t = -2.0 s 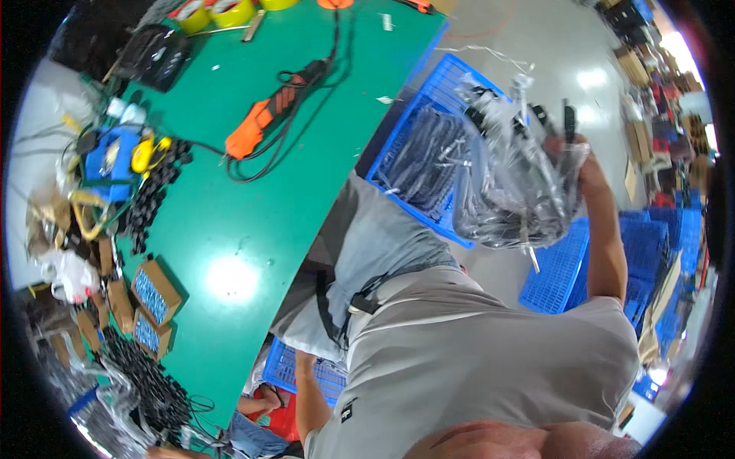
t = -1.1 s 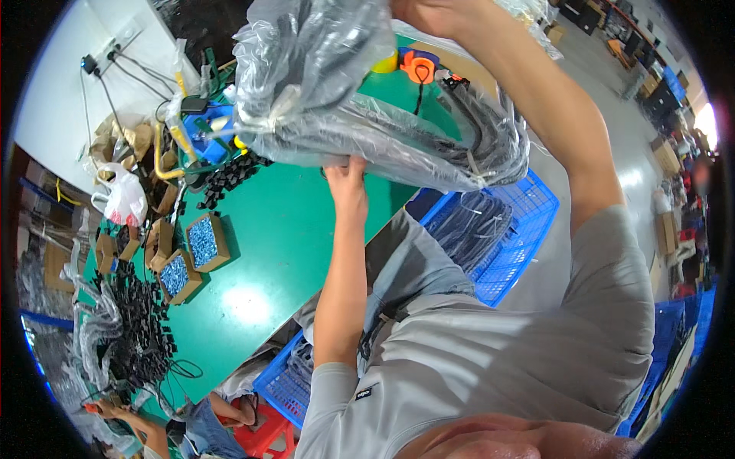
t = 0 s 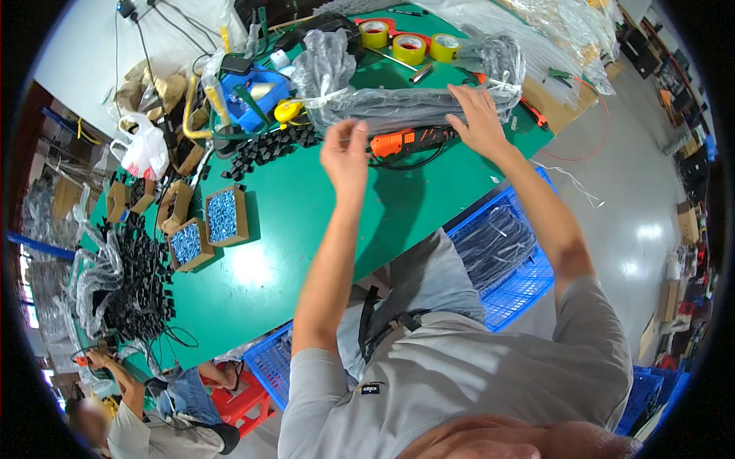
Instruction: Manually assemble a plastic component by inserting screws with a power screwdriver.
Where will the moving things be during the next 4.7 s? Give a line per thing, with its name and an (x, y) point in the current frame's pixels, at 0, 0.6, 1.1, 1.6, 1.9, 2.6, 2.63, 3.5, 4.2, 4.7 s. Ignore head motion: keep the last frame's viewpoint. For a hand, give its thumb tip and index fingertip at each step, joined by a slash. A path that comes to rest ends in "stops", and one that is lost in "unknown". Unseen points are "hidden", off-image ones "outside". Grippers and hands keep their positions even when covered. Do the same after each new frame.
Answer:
white plastic tie strip: (322, 100) (318, 103) (330, 148) (373, 122) (327, 99) (327, 99) (327, 99) (327, 99) (325, 101) (397, 187)
white plastic tie strip: (502, 86) (502, 86) (502, 86) (498, 85) (488, 81) (491, 81) (492, 81) (534, 81) (534, 196) (494, 214)
left hand: (363, 126)/(355, 122) (328, 115)/(323, 126) (333, 197)/(343, 214) (379, 193)/(377, 190) (400, 212)/(397, 208) (398, 210)/(395, 208) (398, 210)/(395, 208) (395, 209)/(393, 207) (322, 112)/(312, 98) (415, 241)/(422, 232)
right hand: (449, 118)/(451, 87) (367, 109)/(374, 95) (359, 110)/(368, 97) (502, 96)/(496, 89) (496, 91)/(490, 90) (505, 94)/(496, 90) (503, 93)/(495, 89) (588, 66)/(580, 65) (448, 216)/(450, 212) (429, 247)/(421, 234)

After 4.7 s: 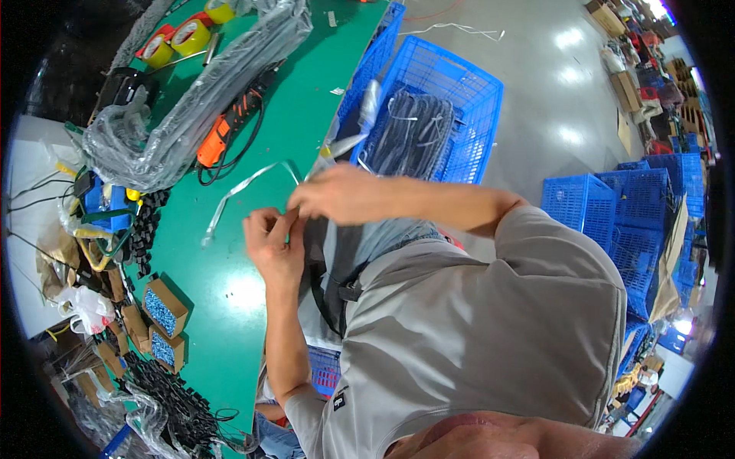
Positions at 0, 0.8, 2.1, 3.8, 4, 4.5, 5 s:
bundle of plastic-wrapped bent tubes: (207, 103) (207, 103) (201, 101) (189, 117) stops
plastic-wrapped U-shaped tube: hidden hidden (194, 84) outside outside (411, 68) (227, 254)
orange and black power screwdriver: (230, 124) (236, 122) (267, 141) (259, 149) (251, 154) stops
left hand: (297, 219)/(294, 209) (239, 154)/(210, 139) (258, 168)/(229, 151) (271, 173)/(229, 163) (446, 242)/(440, 217) (381, 178)/(335, 156) (206, 359)/(220, 339)
right hand: (314, 214)/(298, 207) (249, 74)/(217, 47) (212, 79)/(205, 63) unknown

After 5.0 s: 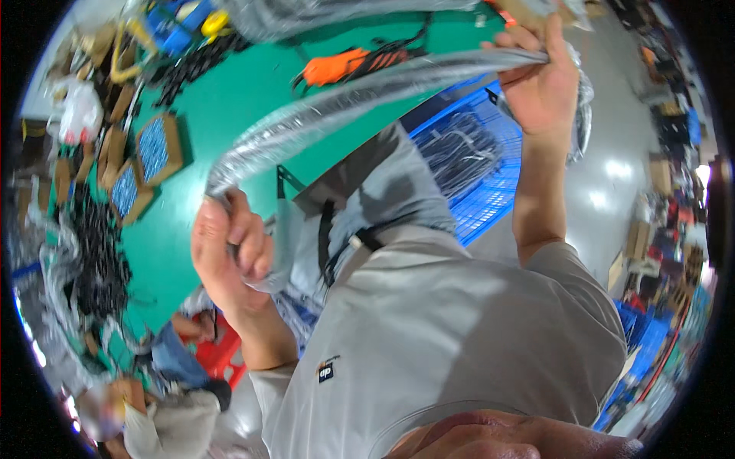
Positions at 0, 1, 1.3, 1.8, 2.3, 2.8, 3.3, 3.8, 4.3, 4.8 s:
plastic-wrapped U-shaped tube: (362, 94) (265, 177) (269, 167) (299, 167) (305, 158) (323, 182) (315, 155) (301, 127) (297, 130) (281, 132)
orange and black power screwdriver: (358, 63) (358, 63) (358, 63) (358, 63) (358, 63) (358, 63) (358, 63) (358, 63) (357, 51) (354, 28)
left hand: (201, 200)/(236, 187) (202, 281)/(217, 275) (247, 220)/(215, 203) (241, 254)/(237, 258) (282, 277)/(279, 273) (275, 247)/(274, 249) (269, 247)/(264, 241) (266, 233)/(255, 228) (257, 262)/(246, 258) (248, 150)/(238, 142)
right hand: (561, 22)/(534, 23) (381, 131)/(390, 144) (376, 137)/(394, 157) (419, 125)/(428, 143) (427, 118)/(431, 137) (397, 157)/(400, 154) (401, 150)/(398, 140) (408, 140)/(409, 127) (386, 68)/(380, 58) (370, 46)/(353, 18)

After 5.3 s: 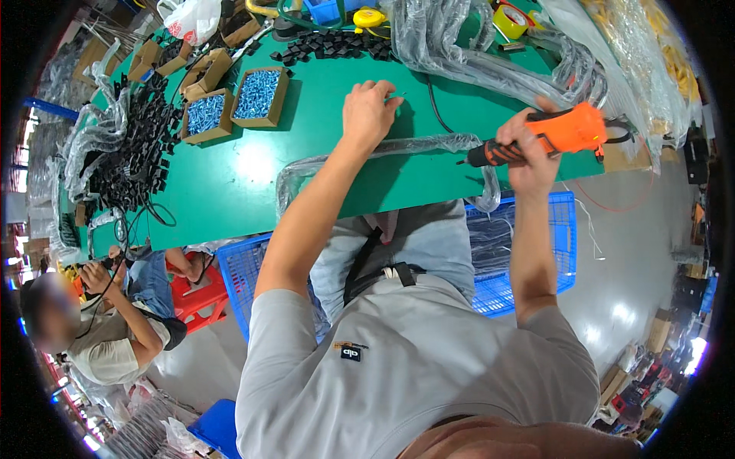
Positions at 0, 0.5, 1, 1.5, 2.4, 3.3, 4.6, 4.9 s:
orange and black power screwdriver: (540, 135) (501, 154) (490, 161) (530, 162) (526, 178) (492, 182) (492, 180) (503, 156)
small black plastic clip: hidden hidden hidden hidden hidden hidden (339, 153) (379, 148)
small blue screw: hidden hidden (255, 84) (375, 186) (395, 195) (397, 196) (408, 188) (400, 162)
left hand: (396, 99)/(388, 91) (268, 94)/(262, 87) (263, 85)/(256, 83) (371, 191)/(369, 181) (391, 200)/(388, 188) (194, 153)/(189, 150) (347, 161)/(338, 142) (391, 157)/(385, 139)
right hand: (525, 131)/(536, 95) (460, 150)/(478, 126) (450, 166)/(467, 139) (504, 182)/(494, 133) (567, 178)/(552, 126) (474, 184)/(483, 147) (465, 173)/(477, 143) (467, 148)/(481, 111)

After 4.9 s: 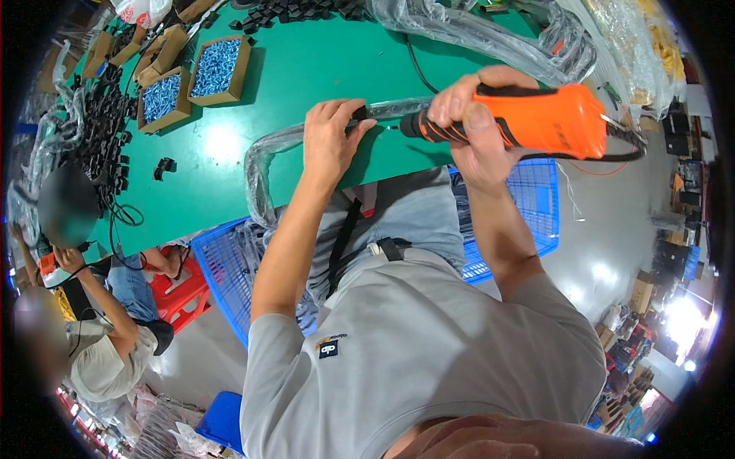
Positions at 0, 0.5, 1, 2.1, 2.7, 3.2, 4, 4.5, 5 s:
orange and black power screwdriver: (505, 120) (428, 57) (426, 54) (394, 60) (476, 131) (492, 126) (530, 117) (535, 107) (561, 137)
small blue screw: hidden hidden hidden hidden hidden (216, 67) (367, 144) (407, 117) (450, 129)
left hand: (369, 123)/(362, 103) (370, 121)/(360, 103) (371, 121)/(361, 102) (372, 121)/(361, 106) (266, 70)/(257, 57) (217, 68)/(212, 63) (361, 150)/(362, 112) (351, 66)/(354, 46) (310, 28)/(305, 20)
right hand: (471, 110)/(486, 69) (381, 56)/(394, 30) (380, 54)/(391, 27) (350, 83)/(346, 56) (422, 139)/(434, 105) (447, 129)/(461, 95) (526, 123)/(519, 67) (535, 109)/(531, 72) (568, 143)/(565, 109)

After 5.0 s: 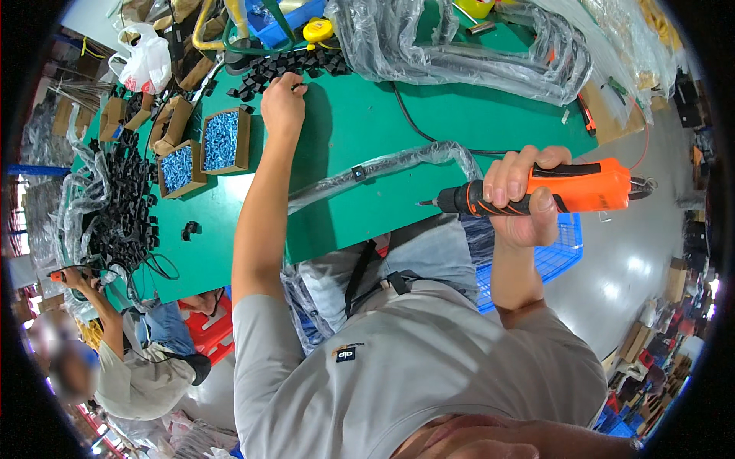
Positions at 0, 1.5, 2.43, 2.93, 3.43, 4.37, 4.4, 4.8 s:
orange and black power screwdriver: (537, 192) (608, 238) (583, 223) (556, 241) (550, 241) (562, 230) (565, 229) (577, 239)
small black plastic clip: (296, 86) (499, 199) (491, 199) (487, 201) (481, 200) (481, 211) (481, 211) hidden
small blue screw: (421, 203) (540, 218) (522, 201) hidden hidden hidden hidden hidden
left hand: (302, 86)/(297, 79) (466, 204)/(484, 188) (464, 202)/(482, 195) (468, 210)/(482, 198) (470, 210)/(483, 196) (233, 141)/(226, 134) (232, 141)/(226, 135) (215, 141)/(210, 142)
right hand: (544, 198)/(543, 157) (612, 243)/(618, 207) (555, 213)/(572, 188) (515, 231)/(538, 213) (511, 240)/(530, 221) (579, 245)/(582, 212) (579, 242)/(584, 208) (610, 259)/(623, 215)

